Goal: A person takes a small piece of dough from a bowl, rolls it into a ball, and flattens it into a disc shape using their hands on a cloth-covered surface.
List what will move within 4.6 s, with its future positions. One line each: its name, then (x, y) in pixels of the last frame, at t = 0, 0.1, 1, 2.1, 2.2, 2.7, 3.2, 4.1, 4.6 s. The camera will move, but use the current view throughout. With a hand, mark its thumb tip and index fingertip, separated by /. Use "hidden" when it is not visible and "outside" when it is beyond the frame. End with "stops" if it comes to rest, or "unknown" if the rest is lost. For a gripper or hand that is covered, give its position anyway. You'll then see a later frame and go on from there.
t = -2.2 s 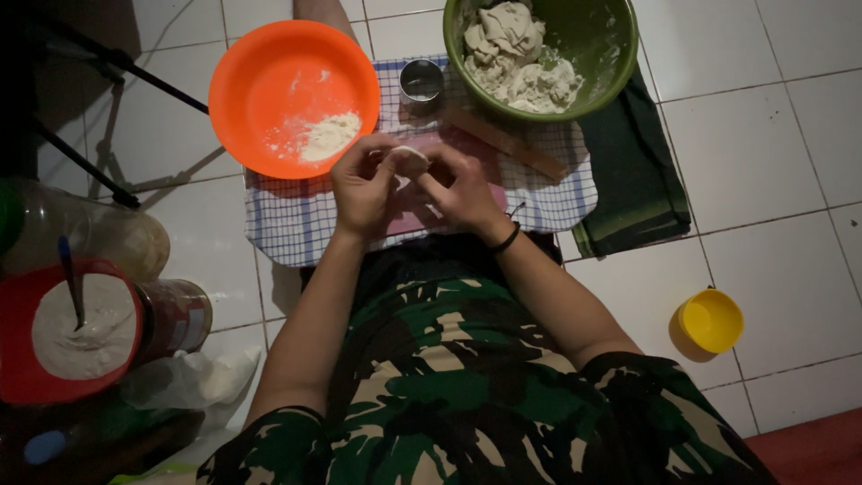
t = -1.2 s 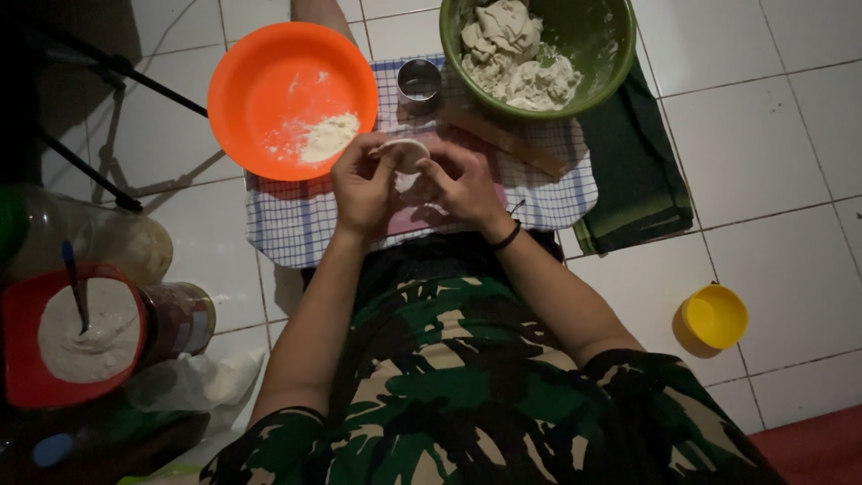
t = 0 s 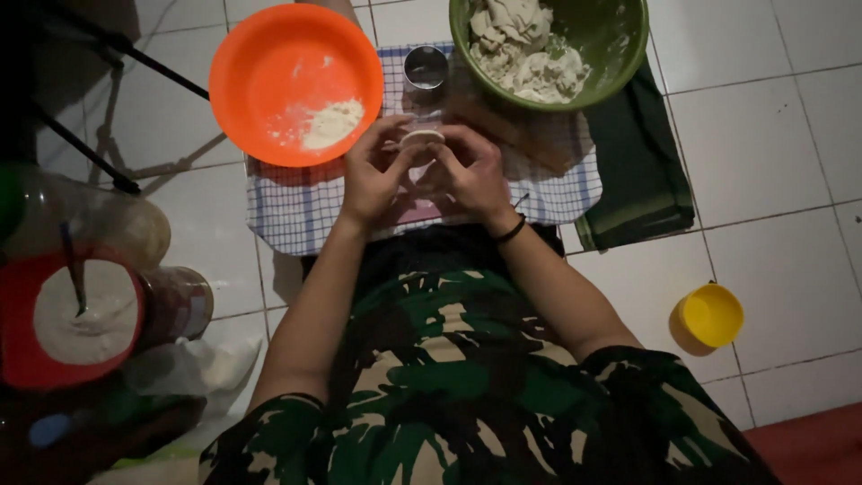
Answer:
left hand: (420, 147)/(408, 117) (422, 147)/(419, 135) (415, 144)/(406, 136) (412, 140)/(403, 137) (416, 143)/(404, 136) (424, 149)/(411, 120) (413, 140)/(399, 134) (411, 139)/(397, 122) (419, 135)/(403, 123)
right hand: (428, 148)/(428, 136) (424, 150)/(426, 138) (424, 157)/(421, 142) (406, 166)/(408, 135) (418, 162)/(418, 144) (423, 151)/(423, 142) (405, 166)/(410, 141) (413, 158)/(417, 133) (419, 153)/(418, 140)

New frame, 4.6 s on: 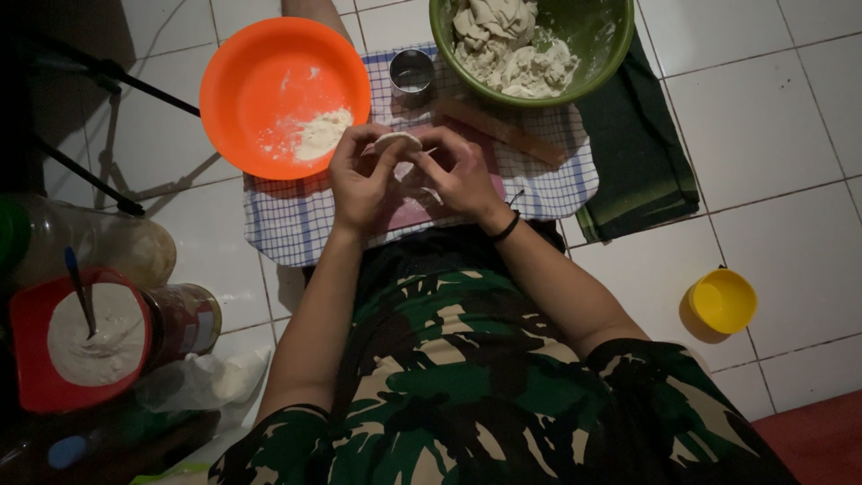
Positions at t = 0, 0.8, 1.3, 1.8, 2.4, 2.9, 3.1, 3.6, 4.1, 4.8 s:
left hand: (406, 139)/(390, 129) (394, 144)/(390, 142) (399, 139)/(397, 125) (403, 142)/(400, 125) (394, 139)/(391, 133) (397, 143)/(395, 136) (399, 142)/(394, 138) (414, 156)/(399, 128) (396, 140)/(392, 137) (403, 142)/(390, 118)

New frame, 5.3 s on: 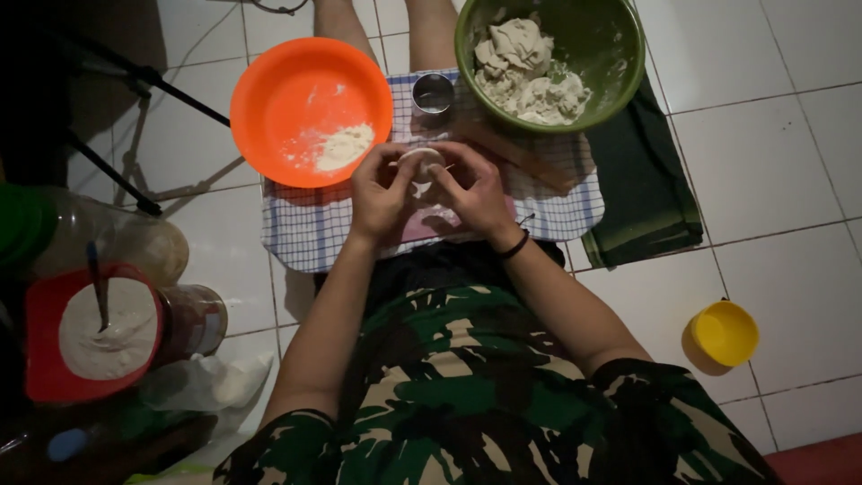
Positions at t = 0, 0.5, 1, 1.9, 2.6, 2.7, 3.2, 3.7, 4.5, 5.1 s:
left hand: (417, 153)/(412, 153) (409, 154)/(411, 151) (409, 152)/(409, 149) (413, 160)/(413, 154) (416, 152)/(417, 144) (428, 163)/(420, 144) (416, 159)/(406, 152) (434, 164)/(417, 158) (414, 163)/(405, 148) (417, 157)/(412, 163)
right hand: (428, 169)/(429, 146) (427, 175)/(438, 135) outside/(811, 102) (605, 133)/(561, 60) (424, 171)/(430, 161) (423, 168)/(427, 160) (420, 178)/(418, 165) (427, 174)/(421, 159) (430, 166)/(428, 151) (423, 178)/(419, 151)

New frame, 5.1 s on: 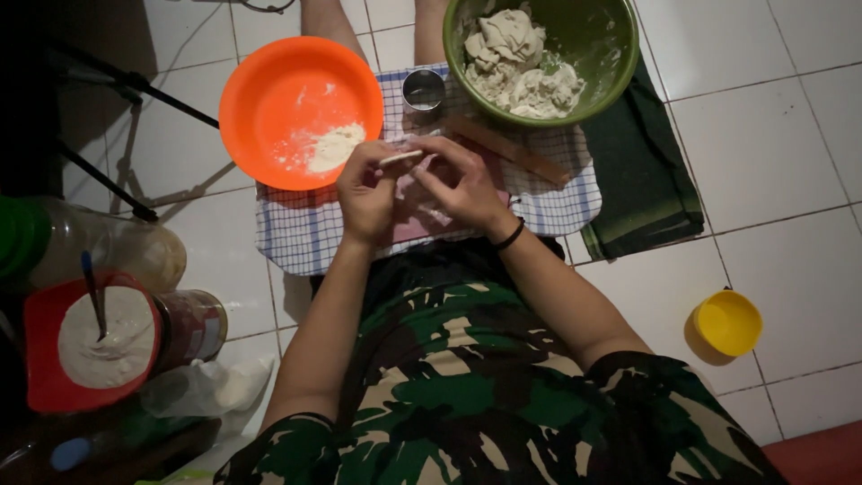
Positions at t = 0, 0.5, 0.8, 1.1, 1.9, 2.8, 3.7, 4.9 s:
right hand: (414, 173)/(409, 146) (426, 162)/(419, 152) (418, 177)/(410, 159) (416, 173)/(410, 162) (406, 185)/(404, 159) (425, 169)/(417, 158) (426, 160)/(423, 149) (425, 163)/(422, 159)

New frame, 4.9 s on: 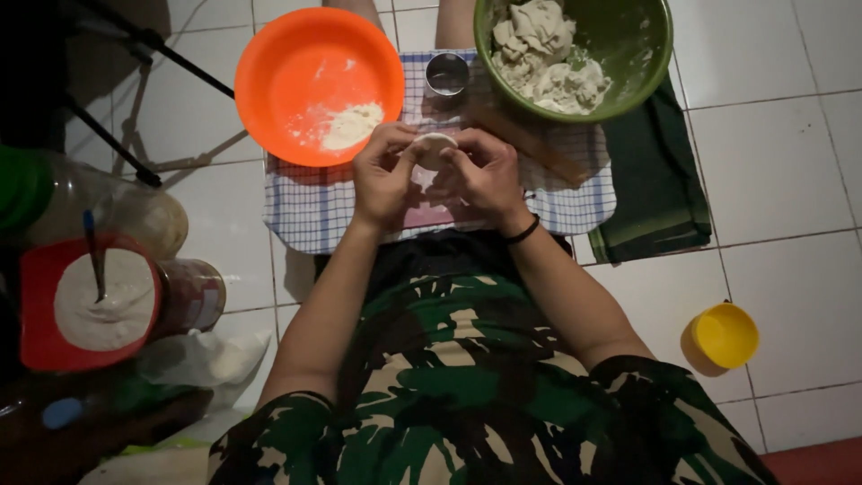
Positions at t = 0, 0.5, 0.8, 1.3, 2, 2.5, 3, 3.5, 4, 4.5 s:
small dough disc: (434, 151) (424, 141) (391, 110) (341, 125) (337, 122) (423, 149) (443, 152) stops
left hand: (428, 143)/(424, 142) (408, 137)/(392, 109) (338, 140)/(329, 130) (313, 144)/(310, 132) (308, 143)/(310, 138) (374, 120)/(371, 105) (422, 130)/(427, 107) (444, 153)/(449, 131) (437, 153)/(440, 144) (444, 144)/(442, 139)
right hand: (443, 153)/(442, 148) (436, 140)/(432, 132) (400, 109)/(396, 97) (355, 133)/(352, 130) (332, 117)/(335, 113) (442, 148)/(434, 133) (468, 163)/(456, 142) (472, 165)/(461, 147) (447, 177)/(457, 135) (449, 161)/(453, 157)

